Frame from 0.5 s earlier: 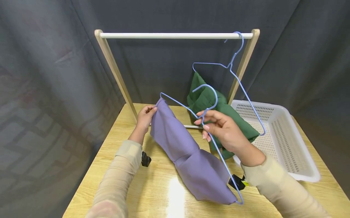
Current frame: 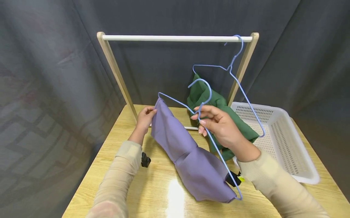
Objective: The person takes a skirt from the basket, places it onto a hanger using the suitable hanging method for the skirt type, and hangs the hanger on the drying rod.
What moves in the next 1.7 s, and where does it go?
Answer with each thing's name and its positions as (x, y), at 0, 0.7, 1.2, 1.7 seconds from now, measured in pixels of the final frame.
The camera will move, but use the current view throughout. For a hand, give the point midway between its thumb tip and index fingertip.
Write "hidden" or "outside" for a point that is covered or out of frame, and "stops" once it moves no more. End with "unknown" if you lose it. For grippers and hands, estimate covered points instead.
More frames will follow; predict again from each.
purple skirt: (191, 154) (193, 143) (193, 138) hidden
blue wire hanger: (200, 121) (200, 108) (202, 99) hidden
right hand: (201, 116) (202, 101) (202, 91) unknown

